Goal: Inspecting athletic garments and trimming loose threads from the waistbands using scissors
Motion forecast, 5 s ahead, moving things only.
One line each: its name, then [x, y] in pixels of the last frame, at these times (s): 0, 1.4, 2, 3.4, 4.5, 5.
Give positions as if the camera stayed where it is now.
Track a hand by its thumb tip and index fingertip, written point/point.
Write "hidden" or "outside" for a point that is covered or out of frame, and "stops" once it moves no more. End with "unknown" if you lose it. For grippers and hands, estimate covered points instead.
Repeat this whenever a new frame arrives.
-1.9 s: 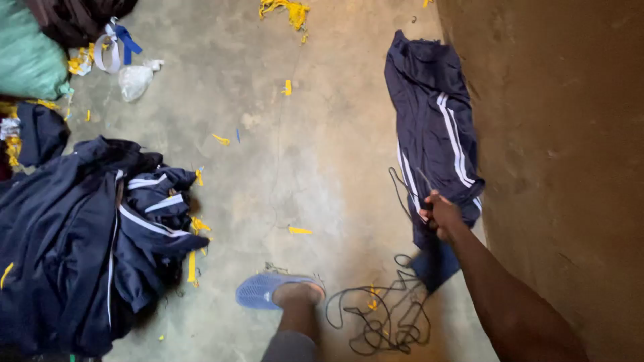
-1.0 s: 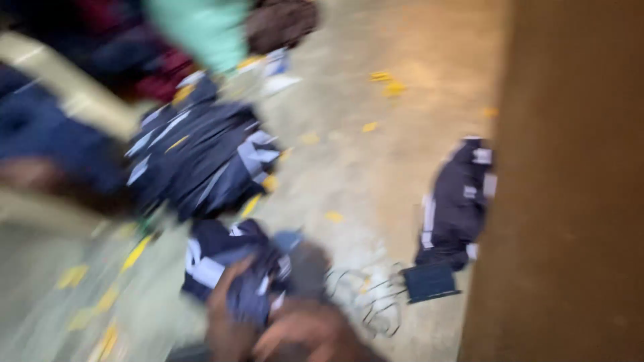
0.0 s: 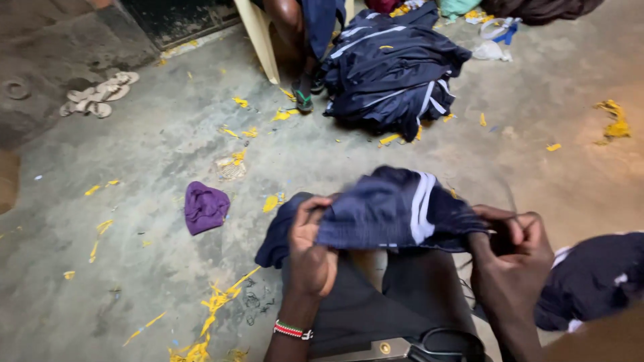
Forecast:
navy track pants with white stripes: [387, 213] [378, 271] [384, 293] [389, 279] [386, 273] [393, 277]
thin metal threading needle: [501, 218] [470, 288] [434, 269] hidden hidden hidden
dark drawstring cord: [465, 282] [478, 289] [481, 247] hidden [480, 305] [478, 299]
left hand: [341, 225]/[326, 204] [396, 273]/[419, 247] [416, 310]/[436, 266] [400, 257]/[410, 252] [374, 250]/[341, 277] [406, 259]/[400, 256]
right hand: [478, 227]/[507, 239] [469, 264]/[515, 295] [440, 263]/[449, 261] [398, 263]/[399, 242] [482, 244]/[502, 275] [417, 245]/[425, 238]

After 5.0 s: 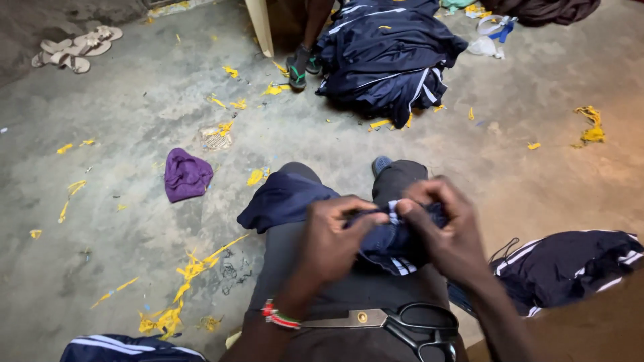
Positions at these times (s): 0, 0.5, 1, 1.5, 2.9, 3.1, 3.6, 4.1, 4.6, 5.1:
navy track pants with white stripes: [372, 233] [373, 223] [411, 208] [396, 226] [387, 241] [398, 240] [405, 238] [392, 243] [398, 241] [401, 241]
left hand: [387, 215]/[381, 214] [276, 190]/[277, 193] [371, 194]/[389, 181] [389, 202]/[404, 194] [360, 215]/[363, 229] [390, 240]/[369, 273] [399, 212]/[401, 219] [348, 234]/[364, 220] [387, 218]/[393, 213] [385, 225]/[393, 223]
right hand: [398, 203]/[407, 198] [416, 198]/[430, 196] [457, 185]/[471, 203] [382, 204]/[394, 183] [422, 232]/[445, 238] [451, 216]/[441, 202] [417, 221]/[437, 211] [400, 218]/[403, 214] [383, 228]/[385, 203] [412, 208]/[424, 211]

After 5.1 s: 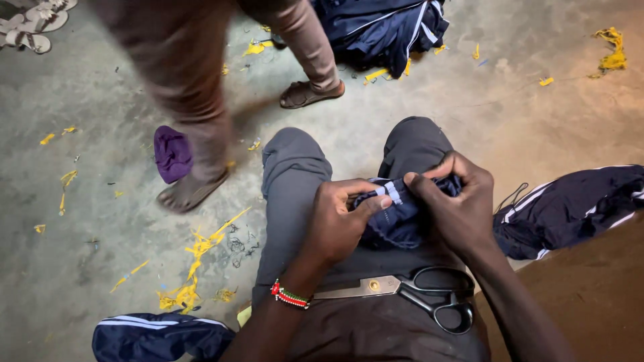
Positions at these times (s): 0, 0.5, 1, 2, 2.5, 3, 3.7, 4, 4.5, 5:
navy track pants with white stripes: [401, 213] [388, 216] [380, 199] [399, 200] [396, 203] [389, 194] [399, 212] [398, 219] [377, 173] [396, 205]
left hand: [382, 198]/[391, 195] [388, 187]/[378, 209] [342, 190]/[347, 195] [382, 163]/[378, 162] [368, 182]/[376, 176] [343, 180]/[356, 165] [373, 206]/[381, 184] [380, 170]/[388, 172] [396, 160]/[390, 141] [395, 160]/[383, 154]
right hand: [410, 175]/[424, 177] [413, 167]/[383, 173] [441, 152]/[432, 159] [398, 161]/[392, 149] [418, 164]/[415, 164] [407, 163]/[418, 159] [400, 185]/[410, 180] [399, 188]/[409, 195] [402, 177]/[378, 166] [432, 158]/[400, 164]

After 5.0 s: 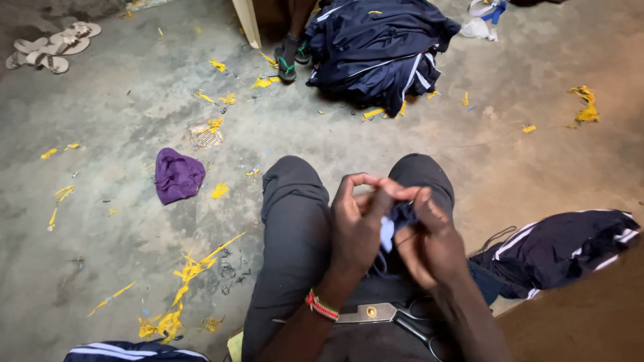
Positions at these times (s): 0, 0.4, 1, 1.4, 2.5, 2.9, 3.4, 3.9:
navy track pants with white stripes: [392, 229] [419, 221] [394, 214] [405, 233] [387, 219] [405, 225] [378, 204] [320, 201]
thin metal threading needle: hidden hidden [454, 170] [500, 171] hidden hidden hidden hidden
left hand: [393, 187]/[382, 181] [404, 242]/[411, 237] [410, 211]/[404, 222] [408, 247]/[389, 268] [412, 268]/[435, 253] [356, 210]/[366, 205] [366, 220]/[352, 200] [228, 194]/[230, 165]
right hand: [426, 188]/[397, 192] [479, 167]/[465, 179] [435, 176]/[430, 191] [517, 151]/[525, 145] [417, 221]/[406, 200] [442, 220]/[438, 198] [383, 205]/[393, 180] [402, 226]/[395, 198]

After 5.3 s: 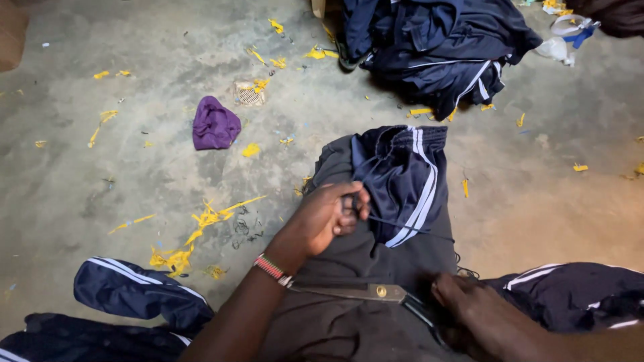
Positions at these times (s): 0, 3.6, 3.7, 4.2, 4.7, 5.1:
black-handled tailor's scissors: [394, 294] [414, 302] stops
thin metal threading needle: hidden hidden [567, 166] outside [493, 211] [497, 208]
dark drawstring cord: [387, 221] hidden [540, 145] [538, 249] [452, 235] [439, 239]
left hand: [360, 186]/[363, 200] [269, 247]/[265, 222] [382, 213]/[378, 188] [569, 277]/[570, 287] [495, 218]/[489, 220] [476, 217]/[479, 216]

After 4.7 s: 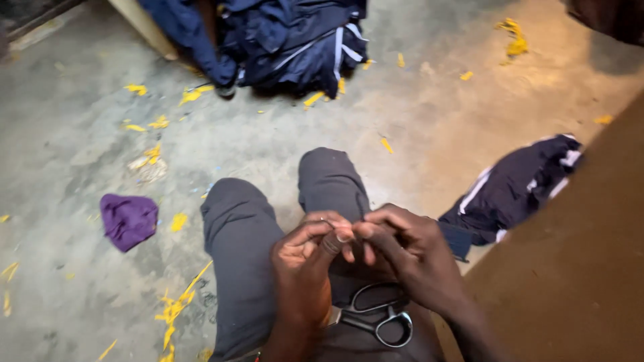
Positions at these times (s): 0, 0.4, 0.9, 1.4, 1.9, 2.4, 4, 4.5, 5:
navy track pants with white stripes: [515, 189] [515, 189] [515, 189] [515, 189] [515, 189] [515, 189] [523, 181] [527, 180] [435, 107]
thin metal threading needle: [340, 225] [347, 216] [341, 223] [337, 230] [346, 233] [319, 228] [475, 213] [491, 196] hidden
dark drawstring cord: [354, 233] [345, 243] [355, 263] [349, 237] [356, 238] [342, 223] [392, 233] stops
left hand: [347, 229]/[347, 229] [335, 233]/[343, 226] [343, 241]/[351, 237] [331, 243]/[340, 238] [326, 248]/[341, 245] [331, 243]/[328, 219] unknown
right hand: [364, 223]/[360, 238] [352, 224]/[347, 216] [350, 223]/[350, 227] [342, 228]/[340, 228] [345, 235]/[349, 233] [327, 248]/[329, 242] [465, 220]/[459, 225] [479, 199]/[482, 211] [415, 133]/[405, 137]

